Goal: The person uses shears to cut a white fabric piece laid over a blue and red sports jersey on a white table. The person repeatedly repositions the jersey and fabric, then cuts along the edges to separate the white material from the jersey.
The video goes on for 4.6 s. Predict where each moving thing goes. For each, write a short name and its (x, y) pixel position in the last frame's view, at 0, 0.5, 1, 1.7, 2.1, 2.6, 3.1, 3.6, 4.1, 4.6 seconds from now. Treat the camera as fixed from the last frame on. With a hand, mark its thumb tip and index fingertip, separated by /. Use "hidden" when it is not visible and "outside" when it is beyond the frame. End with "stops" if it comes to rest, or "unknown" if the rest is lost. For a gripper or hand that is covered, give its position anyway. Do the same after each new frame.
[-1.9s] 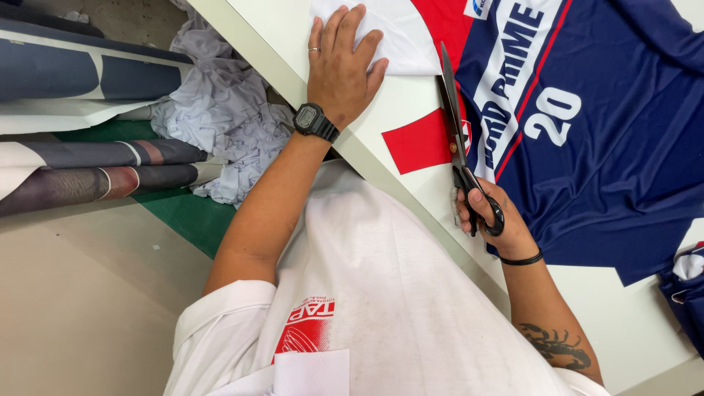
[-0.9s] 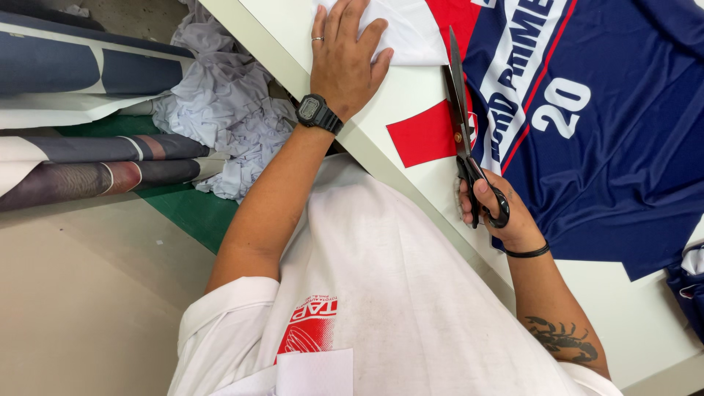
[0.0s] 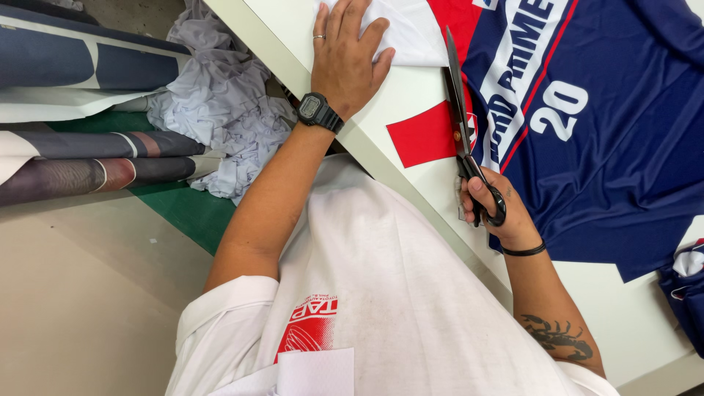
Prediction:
large black-handled shears: (461, 136) (464, 137) (566, 171) (456, 146) (454, 107) (448, 91) (448, 92) (457, 94) (471, 89) (468, 62)
navy and red number 20 jersey panel: (584, 121) (584, 121) (584, 121) (608, 141) (575, 116) stops
white fabric piece: (396, 26) (394, 27) (377, 10) outside outside outside outside outside outside outside
left hand: (390, 52)/(384, 26) (389, 51)/(383, 24) outside outside (427, 1)/outside stops
right hand: (472, 176)/(464, 192) (466, 177)/(476, 194) (533, 195)/(564, 187) (458, 204)/(450, 209) (451, 155)/(446, 178) (442, 136)/(432, 158) (442, 134)/(433, 158) (448, 133)/(448, 160) (470, 129)/(468, 158) (477, 100)/(467, 129)

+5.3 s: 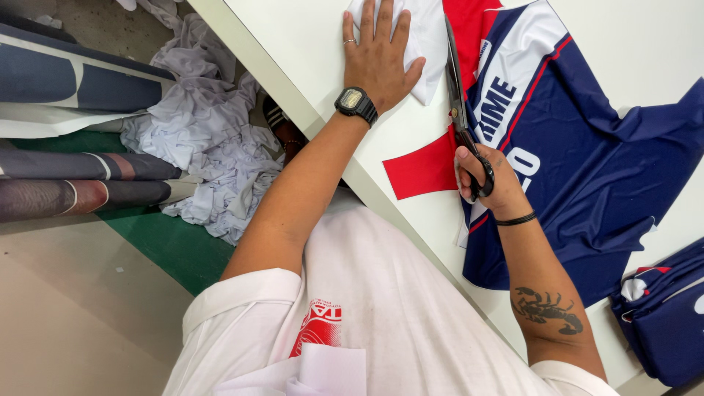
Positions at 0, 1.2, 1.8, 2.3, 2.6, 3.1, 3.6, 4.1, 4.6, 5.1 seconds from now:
large black-handled shears: (459, 112) (470, 89) (468, 73) (468, 63) (469, 65) (476, 65) (481, 60) (478, 41) (475, 36) (464, 29)
white fabric piece: (414, 38) (415, 32) (414, 28) (413, 31) (413, 31) (413, 32) (413, 30) (411, 29) (413, 23) (408, 22)
left hand: (418, 58)/(403, 11) (418, 60)/(406, 12) (418, 61)/(404, 13) (418, 61)/(404, 14) (417, 61)/(404, 14) (416, 62)/(402, 16) (416, 62)/(401, 15) (417, 63)/(401, 17) (415, 65)/(398, 20) (409, 61)/(397, 27)
right hand: (458, 144)/(463, 169) (478, 118)/(481, 146) (483, 98)/(476, 128) (479, 90)/(480, 120) (476, 95)/(484, 123) (483, 96)/(499, 125) (498, 87)/(502, 113) (500, 65)/(503, 91) (500, 65)/(500, 90) (485, 60)/(491, 88)

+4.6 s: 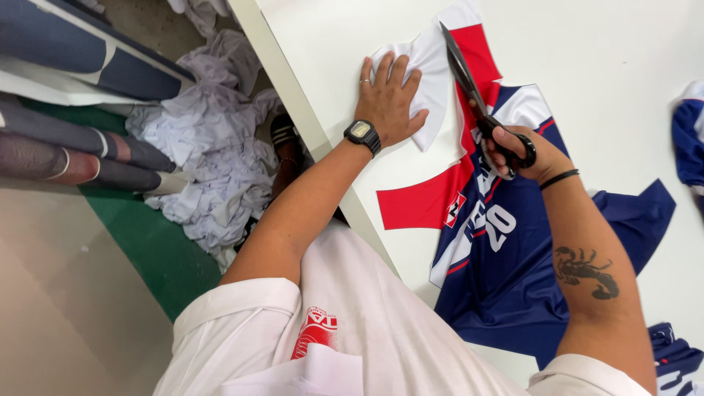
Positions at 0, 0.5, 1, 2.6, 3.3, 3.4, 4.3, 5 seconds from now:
large black-handled shears: (475, 101) (467, 93) (400, 148) (336, 42) (338, 34) (337, 33) (335, 34) (355, 18)
navy and red number 20 jersey panel: (524, 233) (524, 233) (505, 31) outside stops
white fabric piece: (426, 79) (421, 77) outside outside outside outside outside outside
left hand: (421, 114)/(414, 74) (417, 109)/(412, 80) outside (391, 13)/outside (389, 16)/(395, 3) (389, 17)/(393, 3) (387, 21)/(396, 4) (387, 20)/(400, 0)
right hand: (493, 129)/(491, 151) (481, 121)/(483, 146) (363, 172)/(354, 181) (299, 25)/(283, 60) (302, 16)/(282, 51) (302, 16)/(281, 50) (299, 20)/(277, 51) (325, 6)/(300, 42)

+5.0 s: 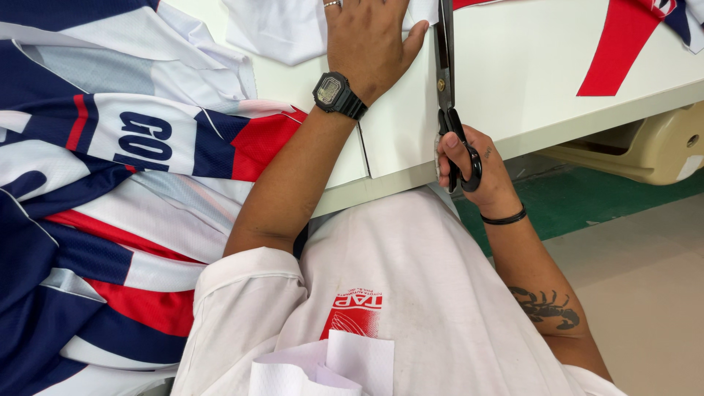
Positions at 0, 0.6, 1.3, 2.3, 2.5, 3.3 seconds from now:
large black-handled shears: (444, 86) (442, 82) (444, 74) (624, 42) (700, 11) (678, 38)
white fabric piece: (297, 26) (297, 25) (303, 8) (324, 37) (367, 82) hidden
left hand: (420, 22)/outside (421, 22)/outside (420, 23)/outside (360, 21)/(349, 24) (376, 78)/(362, 85) outside
right hand: (448, 132)/(441, 154) (439, 125)/(441, 153) (447, 117)/(440, 143) (596, 111)/(602, 99) (668, 84)/(650, 71) (668, 110)/(648, 87)

